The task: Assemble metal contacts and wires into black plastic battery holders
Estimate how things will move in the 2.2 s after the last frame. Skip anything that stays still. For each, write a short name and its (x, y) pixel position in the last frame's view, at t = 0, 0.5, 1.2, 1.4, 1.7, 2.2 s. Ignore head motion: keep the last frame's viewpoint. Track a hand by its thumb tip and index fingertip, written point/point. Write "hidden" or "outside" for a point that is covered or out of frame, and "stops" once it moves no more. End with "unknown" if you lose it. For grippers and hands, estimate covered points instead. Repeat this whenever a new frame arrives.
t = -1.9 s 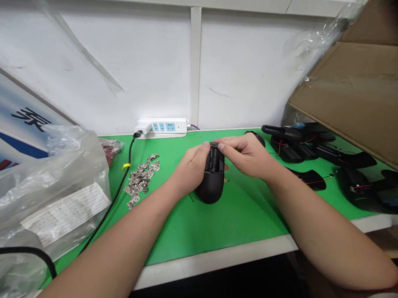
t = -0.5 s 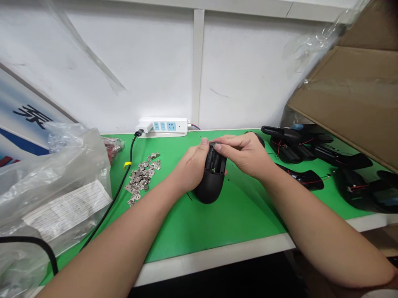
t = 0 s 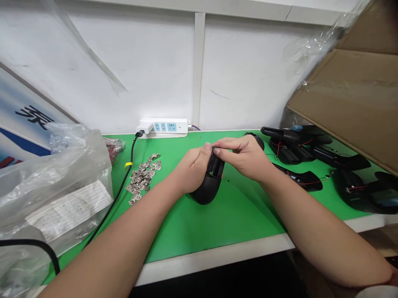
left hand: (217, 139)/(224, 167) (217, 137)/(228, 165) (217, 142)/(227, 174) (217, 145)/(217, 173) (220, 143)/(220, 171) (204, 133)/(215, 150)
right hand: (213, 151)/(207, 154) (214, 151)/(206, 154) (219, 158)/(212, 152) (217, 157)/(210, 154) (216, 155)/(209, 155) (222, 136)/(205, 138)

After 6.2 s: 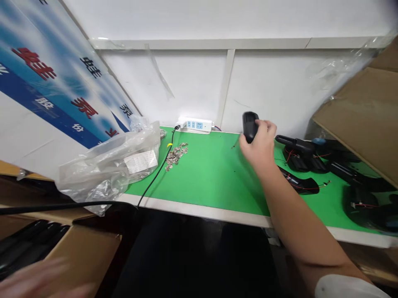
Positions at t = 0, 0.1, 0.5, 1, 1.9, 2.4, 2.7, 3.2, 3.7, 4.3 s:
black plastic battery holder with wires: (250, 127) (233, 126) (233, 134) (226, 142) (251, 130) (234, 143) (228, 139) (231, 130) (230, 142) (226, 139)
right hand: (243, 138)/(255, 123) (230, 140)/(240, 122) (246, 128)/(235, 130) (232, 161)/(227, 125) (263, 140)/(238, 124) (224, 158)/(238, 122) (226, 168)/(249, 110) (218, 153)/(226, 125) (218, 154)/(225, 129) (220, 153)/(225, 131)

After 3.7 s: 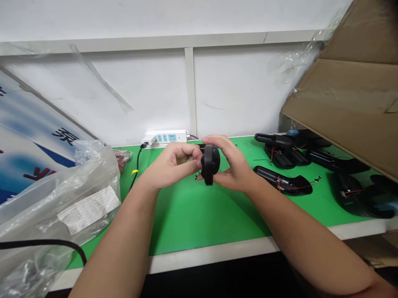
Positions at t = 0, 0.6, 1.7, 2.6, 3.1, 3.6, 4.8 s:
black plastic battery holder with wires: (210, 163) (205, 160) (216, 152) (215, 142) (211, 148) (209, 148) (214, 145)
left hand: (206, 165)/(197, 173) (209, 169)/(200, 172) (210, 160)/(204, 170) (208, 152)/(208, 159) (204, 152)/(205, 153) (205, 152)/(202, 159) (205, 154)/(211, 149)
right hand: (200, 178)/(201, 145) (202, 175)/(202, 147) (199, 179)/(206, 147) (228, 151)/(202, 149) (226, 138)/(205, 161) (222, 139)/(206, 161) (225, 140)/(203, 149)

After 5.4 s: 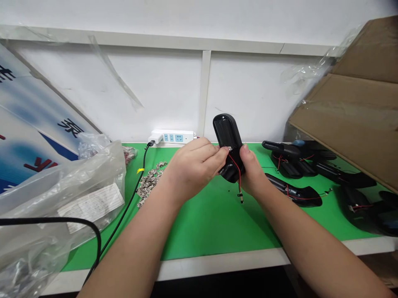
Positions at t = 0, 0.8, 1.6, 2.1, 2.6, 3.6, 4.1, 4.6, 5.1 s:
black plastic battery holder with wires: (229, 147) (231, 148) (225, 154) (228, 152) (232, 152) (234, 148) (234, 149) (234, 151) (234, 171)
left hand: (224, 158)/(231, 153) (227, 156)/(231, 154) (218, 165)/(214, 172) (231, 162)/(218, 169) (234, 162)/(221, 165) (226, 156)/(227, 173) (224, 163)/(226, 176) (223, 166)/(225, 181) (225, 182)/(219, 194)
right hand: (240, 145)/(217, 156) (239, 151)/(220, 153) (223, 180)/(224, 141) (219, 180)/(229, 140) (215, 175)/(233, 139) (238, 168)/(215, 147) (233, 173)/(216, 150) (228, 186)/(220, 152) (228, 202)/(224, 153)

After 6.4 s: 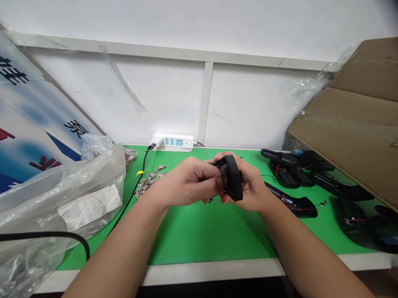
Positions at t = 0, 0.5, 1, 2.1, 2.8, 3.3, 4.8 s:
black plastic battery holder with wires: (230, 176) (227, 177) (225, 162) (228, 173) (239, 185) (238, 180) (217, 178)
left hand: (219, 189)/(217, 200) (218, 184)/(212, 196) (213, 172)/(214, 181) (215, 182)/(214, 191) (221, 194)/(203, 201) (224, 192)/(203, 193) (217, 178)/(209, 176)
right hand: (217, 206)/(214, 160) (215, 201)/(215, 160) (217, 185)/(225, 145) (218, 193)/(217, 156) (220, 211)/(216, 163) (221, 206)/(218, 161) (211, 199)/(210, 160)

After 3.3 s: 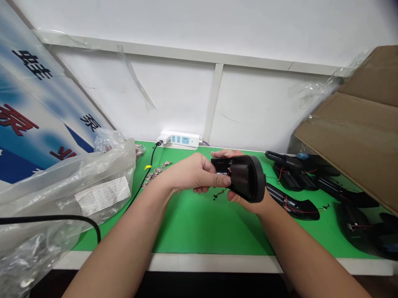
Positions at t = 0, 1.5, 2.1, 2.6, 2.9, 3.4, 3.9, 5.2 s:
black plastic battery holder with wires: (244, 177) (224, 175) (228, 166) (231, 170) (228, 173) (235, 180) (230, 187) (216, 168)
left hand: (229, 188)/(209, 189) (224, 174)/(215, 172) (219, 169)/(215, 178) (216, 169)/(214, 182) (218, 173)/(213, 184) (227, 180)/(214, 188) (224, 182)/(215, 185) (185, 145)/(182, 153)
right hand: (227, 200)/(226, 158) (216, 194)/(218, 157) (222, 192)/(223, 151) (221, 197)/(222, 159) (221, 198)/(221, 161) (225, 204)/(220, 164) (219, 211)/(215, 168) (205, 174)/(216, 167)

